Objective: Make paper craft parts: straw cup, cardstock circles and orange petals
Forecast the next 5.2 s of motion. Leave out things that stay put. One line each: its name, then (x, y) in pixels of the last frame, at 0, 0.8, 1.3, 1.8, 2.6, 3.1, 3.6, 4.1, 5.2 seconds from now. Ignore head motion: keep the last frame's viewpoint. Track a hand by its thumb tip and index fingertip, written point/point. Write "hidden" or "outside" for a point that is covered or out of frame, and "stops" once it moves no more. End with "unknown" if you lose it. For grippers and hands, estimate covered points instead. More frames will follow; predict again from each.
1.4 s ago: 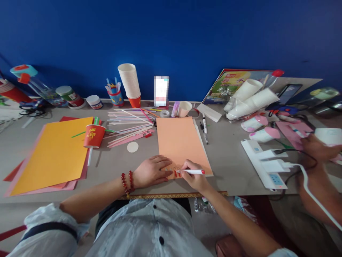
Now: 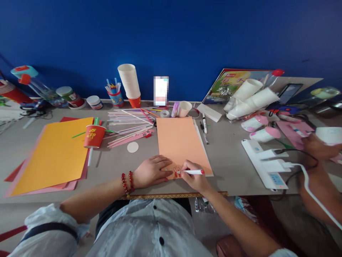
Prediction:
white marker with red end: (193, 172) (193, 172) (193, 173) (198, 168) (202, 164) (195, 150) (192, 151) (177, 158) (193, 182)
red marker cap: (148, 136) (148, 136) (148, 136) (148, 136) (148, 136) (148, 136) (146, 137) (144, 139) (161, 175)
pink paper strip: (132, 138) (132, 138) (132, 138) (132, 138) (132, 138) (135, 141) (139, 143) (143, 145) (139, 145)
left hand: (169, 181)/(171, 174) (169, 180)/(171, 174) (169, 181)/(171, 174) (169, 180)/(171, 174) (169, 179)/(171, 172) (146, 136)/(147, 136) (150, 137)/(153, 134) (146, 139)/(147, 131) (161, 177)/(160, 175)
right hand: (182, 170)/(185, 174) (182, 170)/(185, 174) (182, 170)/(185, 175) (186, 165)/(188, 169) (193, 159)/(190, 157) (188, 145)/(188, 148) (184, 147)/(183, 149) (168, 156)/(166, 155) (179, 176)/(176, 181)

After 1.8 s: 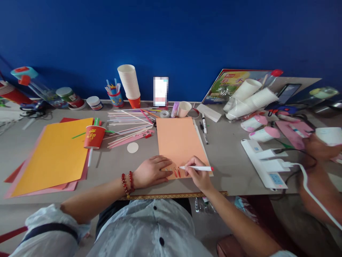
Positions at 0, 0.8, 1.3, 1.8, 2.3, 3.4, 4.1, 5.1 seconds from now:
white marker with red end: (198, 168) (202, 164) (195, 150) (192, 151) (177, 158) (193, 182) (121, 124) (134, 125)
red marker cap: (148, 136) (148, 136) (148, 136) (146, 137) (145, 139) (161, 175) hidden (123, 127)
pink paper strip: (132, 139) (132, 139) (136, 141) (139, 143) (143, 146) (139, 145) stops
left hand: (169, 181)/(172, 174) (169, 179)/(171, 172) (146, 136)/(147, 136) (150, 137)/(153, 135) (146, 139)/(147, 132) (161, 177)/(160, 175) (124, 125)/(125, 124) (164, 181)/(169, 171)
right hand: (186, 165)/(189, 169) (193, 159)/(190, 157) (188, 145)/(188, 148) (184, 147)/(183, 149) (169, 156)/(166, 156) (179, 176)/(176, 181) (206, 148)/(202, 147) (198, 153)/(200, 148)

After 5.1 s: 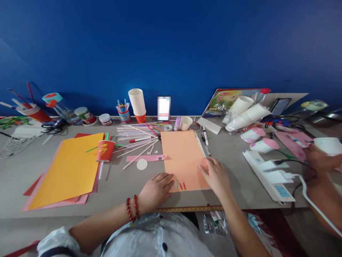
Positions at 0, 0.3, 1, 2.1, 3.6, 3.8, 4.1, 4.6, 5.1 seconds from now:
orange cardstock sheet: (184, 159) (184, 160) (193, 163) (133, 125) (167, 137) (164, 139) (138, 121) (148, 130) (134, 136)
black-handled scissors: (157, 134) (157, 134) (157, 134) hidden hidden hidden (189, 170) (194, 164) (183, 180)
left hand: (171, 194)/(175, 184) (171, 194)/(175, 183) (172, 195)/(173, 188) (130, 144)/(128, 138) (155, 160)/(159, 155) (155, 161)/(159, 157) (142, 155)/(145, 153) (152, 164)/(155, 159) (147, 161)/(149, 160)
right hand: (202, 165)/(204, 160) (200, 163)/(204, 160) (212, 164)/(215, 166) unknown

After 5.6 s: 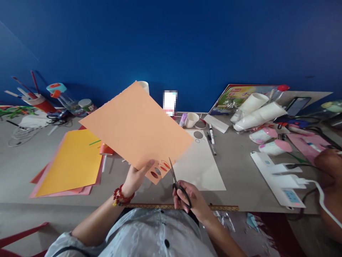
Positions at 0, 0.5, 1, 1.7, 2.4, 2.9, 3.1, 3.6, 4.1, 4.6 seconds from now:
orange cardstock sheet: (139, 131) (138, 131) (141, 137) (142, 140) (144, 141) (145, 142) (146, 143) (147, 142) (151, 143) (153, 144)
black-handled scissors: (177, 184) (176, 182) (176, 183) (177, 186) (179, 189) (181, 192) stops
left hand: (153, 160)/(154, 157) (154, 160)/(156, 159) (154, 162)/(156, 161) (154, 163)/(155, 162) (153, 166)/(154, 164) (154, 168)/(156, 168) (154, 169)/(156, 169) (155, 170)/(156, 168) stops
right hand: (176, 188)/(175, 195) (174, 186)/(176, 193) (174, 187)/(175, 195) (175, 188)/(180, 198) (177, 195)/(187, 200) (179, 197)/(192, 201) (179, 198)/(192, 202) (179, 198)/(191, 204) stops

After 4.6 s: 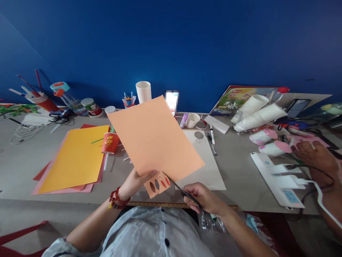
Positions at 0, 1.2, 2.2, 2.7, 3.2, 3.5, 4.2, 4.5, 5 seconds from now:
orange cardstock sheet: (155, 143) (155, 141) (153, 138) (152, 138) (153, 137) (153, 137) (151, 137) stops

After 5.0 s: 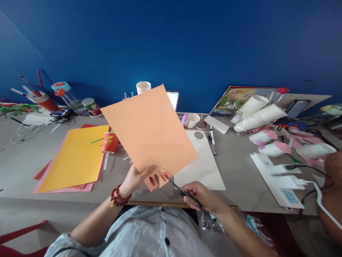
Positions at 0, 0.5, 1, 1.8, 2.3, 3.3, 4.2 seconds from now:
orange cardstock sheet: (151, 135) (148, 134) (150, 134) (146, 134) (144, 134) (143, 135) (144, 138)
right hand: (181, 198)/(194, 201) (180, 197)/(191, 200) (180, 196)/(188, 202) (181, 194)/(187, 200) (181, 194)/(186, 199) (179, 192)/(182, 200) (177, 193)/(181, 201)

